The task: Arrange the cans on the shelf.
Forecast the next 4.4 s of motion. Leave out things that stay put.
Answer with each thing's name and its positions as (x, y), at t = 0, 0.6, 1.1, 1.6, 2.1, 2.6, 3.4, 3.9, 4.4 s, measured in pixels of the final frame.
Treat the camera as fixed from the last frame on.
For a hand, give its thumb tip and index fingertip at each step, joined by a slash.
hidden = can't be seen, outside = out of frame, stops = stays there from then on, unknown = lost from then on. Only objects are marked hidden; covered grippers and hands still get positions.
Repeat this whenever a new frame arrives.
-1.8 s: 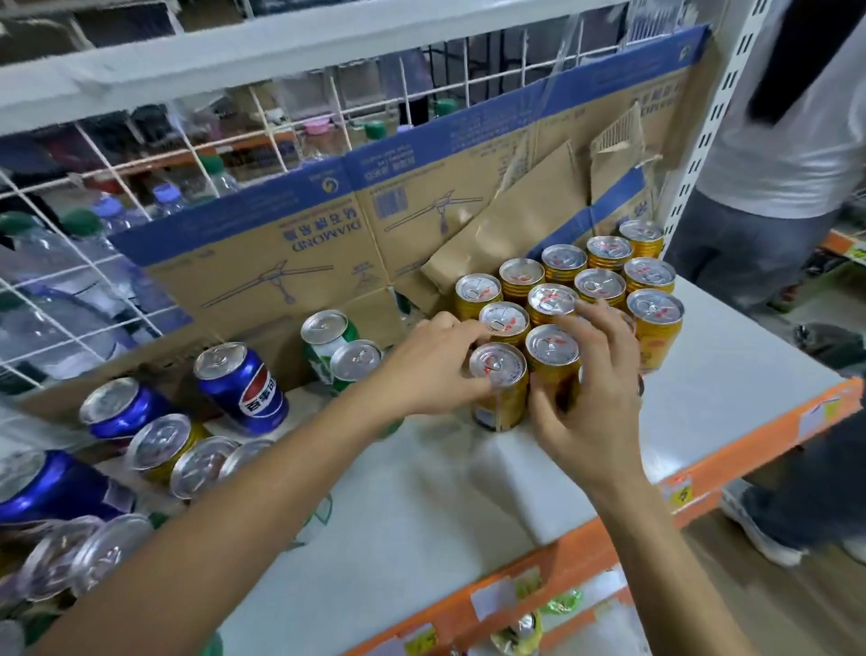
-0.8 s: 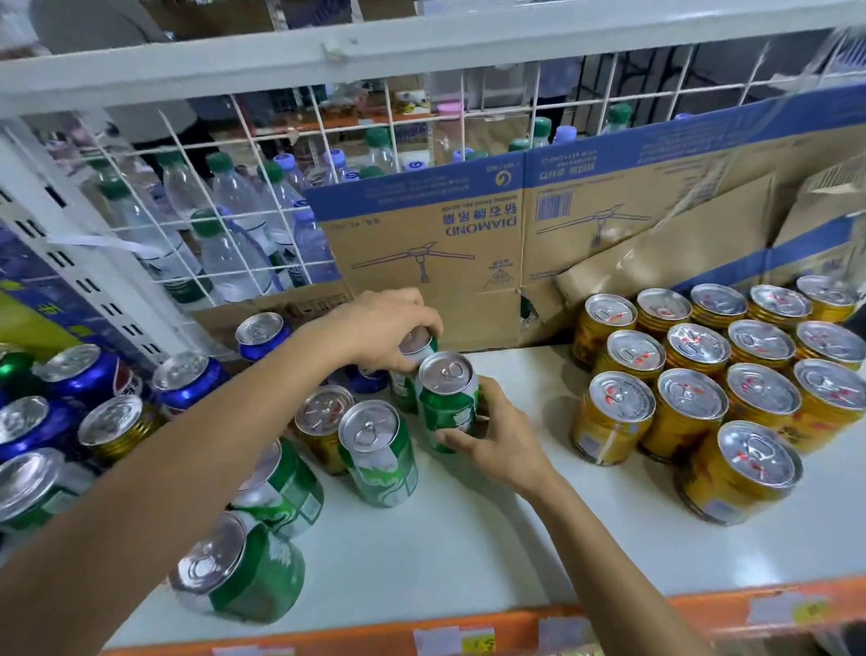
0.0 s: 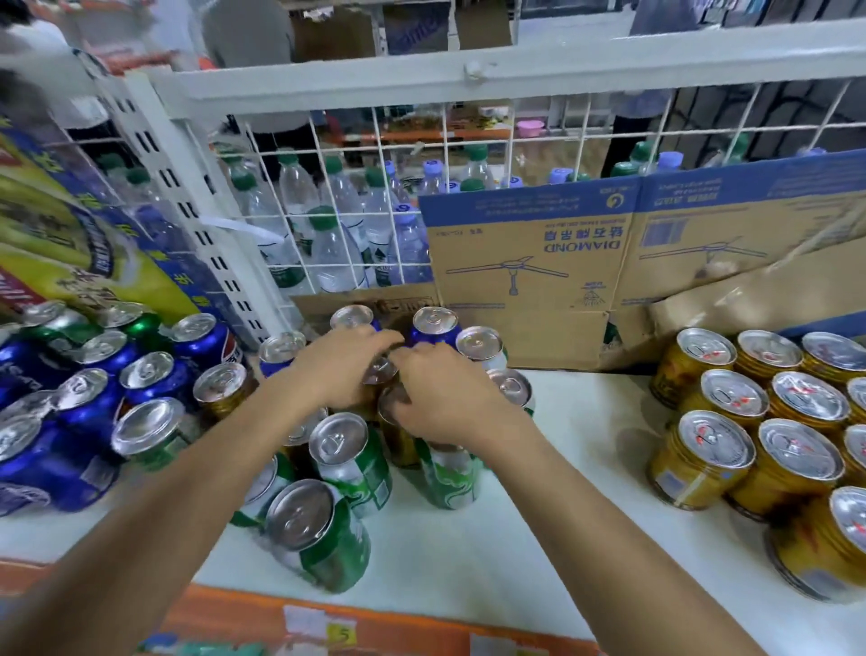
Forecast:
gold Red Bull can: (376, 375) (371, 301) (579, 350) (612, 361) (627, 360) stops
gold Red Bull can: (396, 426) (422, 340) (639, 347) (622, 401) (663, 396) (652, 409) stops
blue Pepsi can: (283, 354) (283, 354) (283, 354) (283, 354) (283, 354) (283, 354) (293, 387) (286, 381) (282, 368)
blue Pepsi can: (434, 329) (434, 329) (434, 329) (434, 329) (434, 329) (434, 329) (434, 329) (434, 329) (411, 341)
green Sprite can: (480, 350) (480, 350) (480, 350) (480, 350) (480, 350) (480, 350) (473, 362) (444, 369) (443, 379)
green Sprite can: (510, 394) (510, 394) (510, 394) (510, 394) (510, 394) (499, 419) (420, 427) stops
green Sprite can: (451, 472) (451, 472) (451, 472) (451, 472) (451, 472) (453, 454) (364, 392) stops
left hand: (371, 390)/(402, 344) (391, 337)/(385, 251) (606, 377)/(602, 297) (611, 369)/(629, 323) (574, 371)/(607, 339) (467, 482)/(480, 379) (327, 343)/(332, 314) (334, 347)/(330, 301) (312, 387)/(306, 319)
right hand: (395, 393)/(393, 356) (415, 359)/(423, 290) (641, 373)/(655, 297) (632, 399)/(654, 352) (583, 392)/(594, 355) (473, 398)/(477, 358) (443, 349)/(465, 321) (418, 328)/(451, 317) (405, 351)/(426, 302)

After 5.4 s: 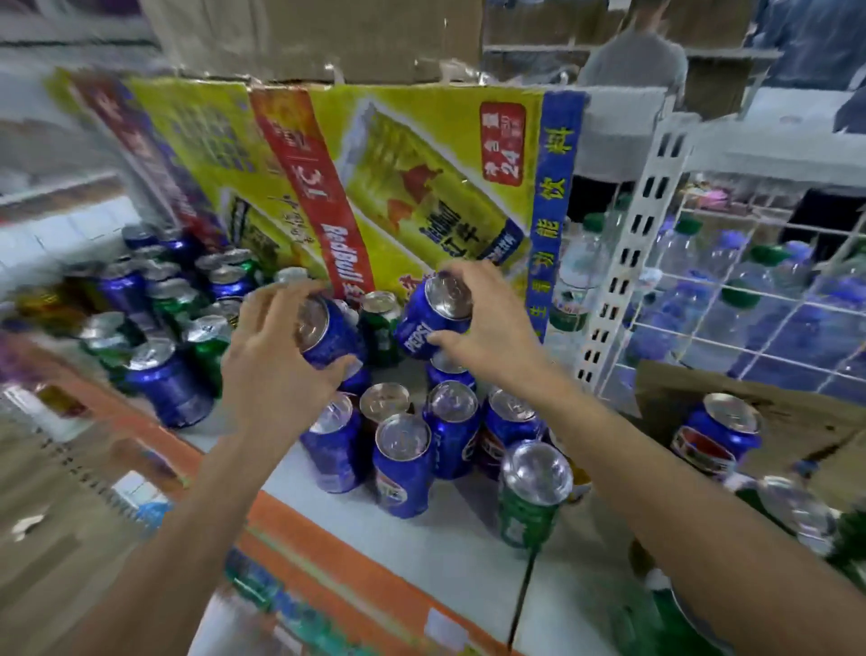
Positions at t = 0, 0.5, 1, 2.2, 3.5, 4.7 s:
gold Red Bull can: (384, 408) (384, 408) (384, 408) (593, 350) outside outside
gold Red Bull can: (574, 476) (574, 476) (574, 476) (740, 398) hidden hidden
blue Pepsi can: (332, 341) (288, 383) (285, 425) hidden hidden hidden
blue Pepsi can: (433, 315) (392, 353) (398, 352) hidden hidden hidden
left hand: (359, 360)/(316, 285) (305, 396)/(291, 335) (345, 346)/(344, 311) (636, 385)/(603, 259) outside outside/(840, 497)
right hand: (422, 333)/(437, 264) (382, 369)/(397, 322) (472, 340)/(478, 324) (712, 406)/(780, 326) unknown

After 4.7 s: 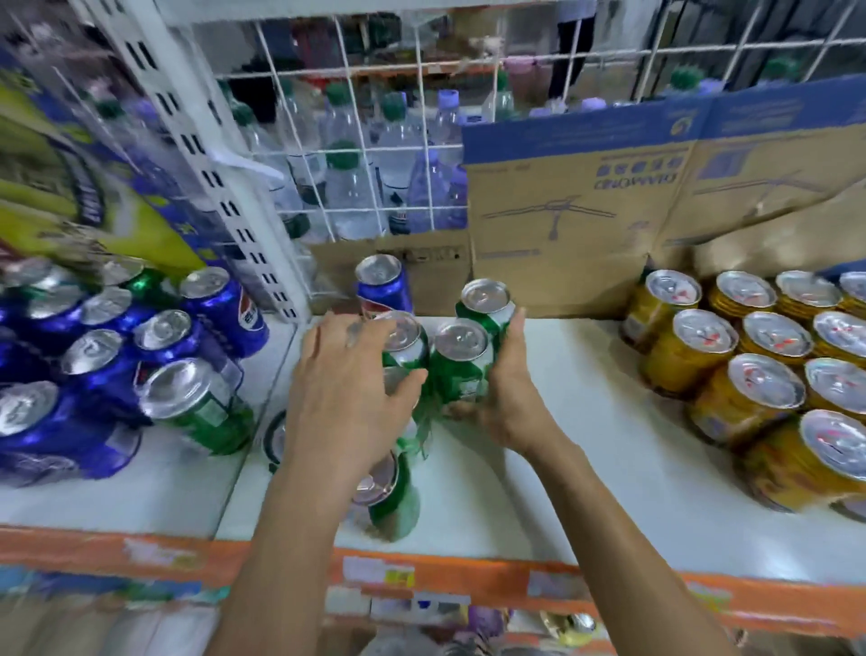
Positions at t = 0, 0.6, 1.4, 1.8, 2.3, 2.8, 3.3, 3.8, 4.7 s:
blue Pepsi can: (383, 287) (376, 280) (253, 313) stops
green Sprite can: (486, 310) (473, 285) stops
green Sprite can: (460, 360) (444, 320) stops
green Sprite can: (403, 346) (379, 335) (379, 335) (365, 310) (359, 278) (355, 284) stops
green Sprite can: (406, 413) (398, 403) (398, 399) (391, 364) (353, 332) (371, 332) stops
green Sprite can: (280, 441) (280, 441) (280, 441) (280, 441) (280, 441) (280, 441) (311, 362) (402, 262) (410, 279)
green Sprite can: (386, 494) (386, 494) (386, 494) (386, 494) (386, 494) (386, 494) (422, 439) (449, 401) (421, 377)
left hand: (419, 365)/(394, 312) (392, 290)/(380, 247) (351, 334)/(372, 272) (362, 334)/(362, 281) (336, 288)/(352, 271) (341, 378)/(347, 360) (321, 419)/(358, 333) (422, 284)/(414, 221) (247, 350)/(254, 301)
right hand: (437, 402)/(492, 309) (433, 350)/(443, 311) (361, 413)/(374, 355) (363, 356)/(384, 312) (353, 338)/(340, 297) (415, 377)/(364, 353) (400, 485)/(407, 407) (421, 440)/(454, 367) (267, 403)/(297, 331)

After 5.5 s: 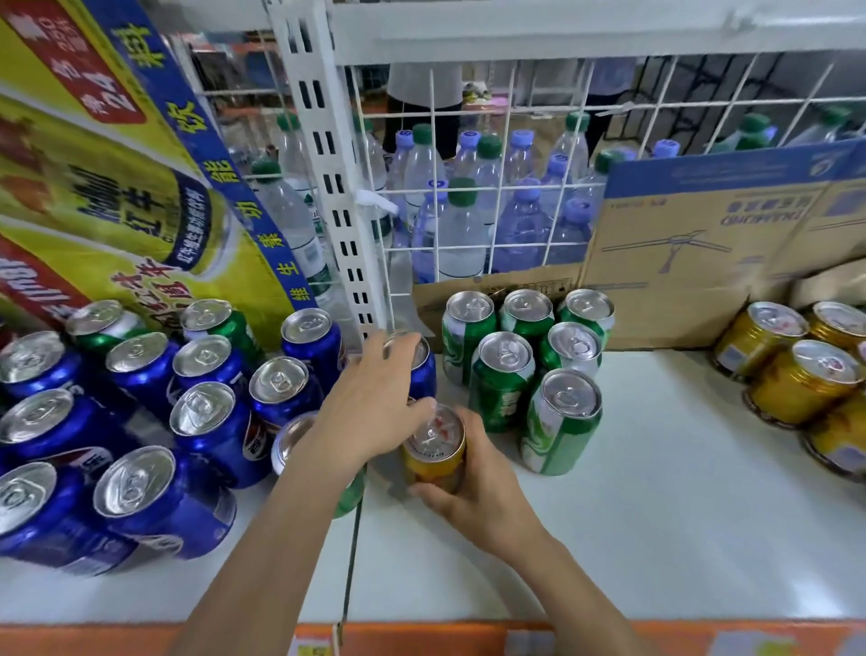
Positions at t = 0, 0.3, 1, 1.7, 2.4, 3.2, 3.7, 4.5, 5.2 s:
gold Red Bull can: (434, 449) (453, 459) (683, 515) outside outside outside stops
blue Pepsi can: (415, 368) (419, 379) (476, 400) outside outside outside (615, 570) outside outside
left hand: (435, 394)/(419, 322) (452, 377)/(414, 317) (491, 417)/(467, 339) outside outside outside (697, 612)/(606, 496) outside outside
right hand: (400, 489)/(432, 409) (424, 505)/(447, 419) (624, 558)/(644, 463) outside outside outside (593, 636)/(612, 528) outside outside

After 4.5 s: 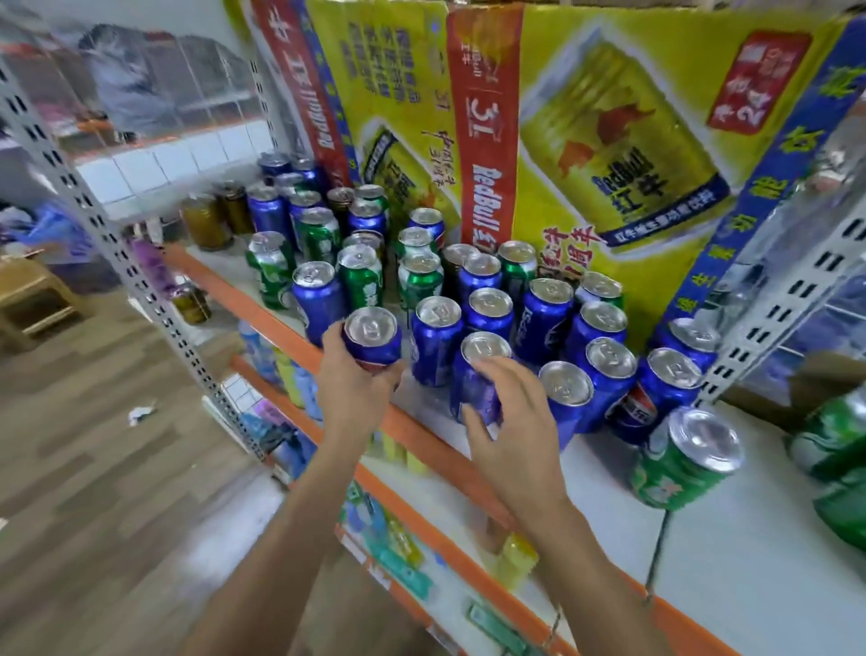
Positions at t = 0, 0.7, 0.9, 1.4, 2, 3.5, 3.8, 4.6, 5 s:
gold Red Bull can: hidden hidden hidden (361, 251) (372, 258) outside outside outside outside
gold Red Bull can: (459, 262) (459, 262) (459, 262) (453, 248) (461, 263) outside hidden outside outside
blue Pepsi can: (372, 345) (388, 329) stops
left hand: (407, 359)/(360, 320) (386, 291)/(391, 241) (391, 241)/(406, 211) (377, 213)/(397, 201) (366, 244)/(391, 239) outside unknown
right hand: (470, 404)/(477, 359) (446, 313)/(441, 289) (425, 264)/(430, 232) (446, 238)/(445, 231) (454, 254)/(436, 251) unknown

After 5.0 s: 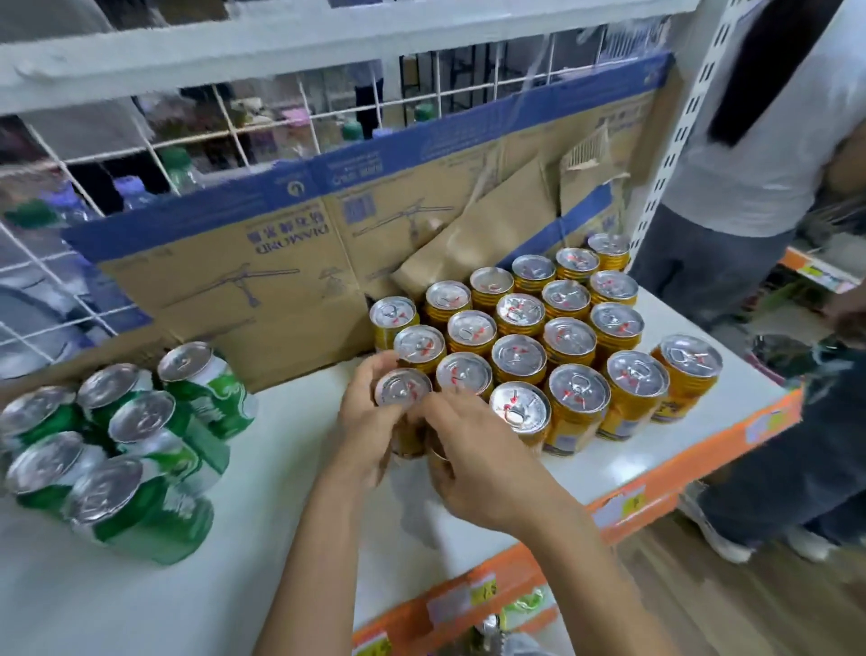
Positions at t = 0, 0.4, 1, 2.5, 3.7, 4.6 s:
gold Red Bull can: (403, 408) (406, 406) (425, 403) (425, 403) (425, 403) hidden
gold Red Bull can: (441, 463) (455, 475) hidden hidden hidden hidden
green Sprite can: outside outside outside outside (3, 587) outside
left hand: (425, 404)/(409, 360) (403, 426)/(387, 378) outside outside outside outside
right hand: (437, 457)/(412, 414) (411, 439)/(393, 399) outside/(13, 596) outside outside outside

